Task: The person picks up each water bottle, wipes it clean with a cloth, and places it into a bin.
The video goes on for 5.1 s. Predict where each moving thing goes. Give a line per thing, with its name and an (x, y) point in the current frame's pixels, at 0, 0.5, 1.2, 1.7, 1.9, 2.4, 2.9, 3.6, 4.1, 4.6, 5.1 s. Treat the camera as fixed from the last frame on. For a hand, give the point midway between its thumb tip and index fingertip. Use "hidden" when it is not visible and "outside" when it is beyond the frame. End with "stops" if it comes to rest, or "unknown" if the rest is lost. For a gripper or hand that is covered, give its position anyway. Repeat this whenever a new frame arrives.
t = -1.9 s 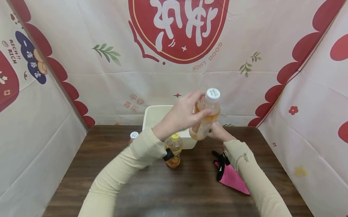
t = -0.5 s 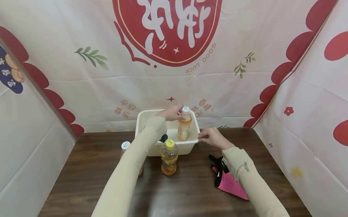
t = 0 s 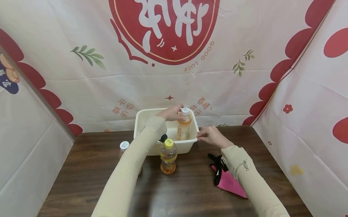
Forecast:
pink cloth with black trim: (228, 179) (228, 179) (228, 179) (228, 179) (228, 179) (228, 179) (230, 172) (230, 171) (230, 169) (226, 162) (189, 153)
left hand: (191, 115) (184, 96) (169, 142) (173, 146) stops
right hand: (202, 139) (202, 138) (202, 138) (202, 137) (202, 138) (225, 168) (230, 177) (229, 171) (232, 169) (234, 161) (197, 152)

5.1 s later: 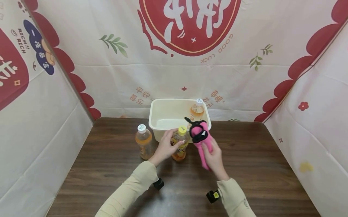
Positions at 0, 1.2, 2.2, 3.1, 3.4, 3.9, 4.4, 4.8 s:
pink cloth with black trim: (201, 141) (192, 153) (193, 141) (192, 156) (193, 139) (193, 144) (190, 159) (194, 140)
right hand: (209, 141) (195, 152) (196, 143) (195, 155) (197, 142) (196, 148) (193, 157) (198, 143)

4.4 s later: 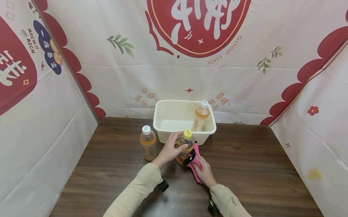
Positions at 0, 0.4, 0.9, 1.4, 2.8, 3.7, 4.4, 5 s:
pink cloth with black trim: (195, 162) (199, 143) (198, 150) (195, 164) (196, 165) (197, 142) (196, 166) (196, 142)
right hand: (198, 159) (203, 146) (200, 153) (197, 162) (197, 159) (201, 146) (198, 160) (200, 146)

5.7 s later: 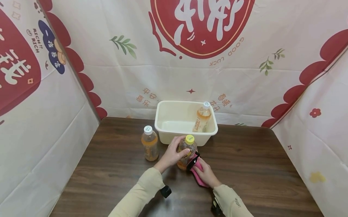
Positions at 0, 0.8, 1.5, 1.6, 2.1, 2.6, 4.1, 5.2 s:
pink cloth with black trim: (197, 168) (199, 144) (199, 170) (201, 166) (198, 145) (198, 161) (197, 171) (200, 163)
right hand: (199, 162) (202, 147) (202, 166) (204, 163) (202, 148) (200, 158) (199, 164) (201, 160)

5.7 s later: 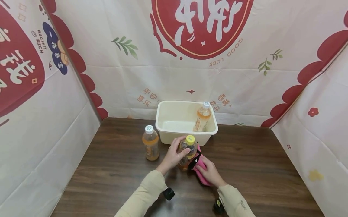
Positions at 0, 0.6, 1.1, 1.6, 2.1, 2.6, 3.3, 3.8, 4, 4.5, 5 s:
pink cloth with black trim: (200, 165) (200, 151) (198, 167) (201, 160) (200, 151) (197, 168) (199, 147) (198, 169) (197, 169) (199, 146) (200, 163)
right hand: (201, 161) (203, 152) (199, 165) (204, 159) (203, 152) (198, 162) (202, 149) (198, 163) (198, 164) (203, 147) (200, 162)

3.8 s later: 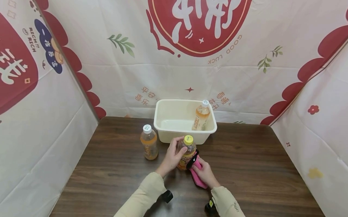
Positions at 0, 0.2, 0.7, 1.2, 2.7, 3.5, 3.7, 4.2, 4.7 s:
pink cloth with black trim: (197, 168) (197, 168) (198, 145) (199, 162) (197, 169) (205, 159) (201, 148) (198, 167) (201, 163)
right hand: (197, 162) (197, 163) (202, 147) (199, 161) (198, 165) (209, 161) (204, 151) (199, 162) (202, 159)

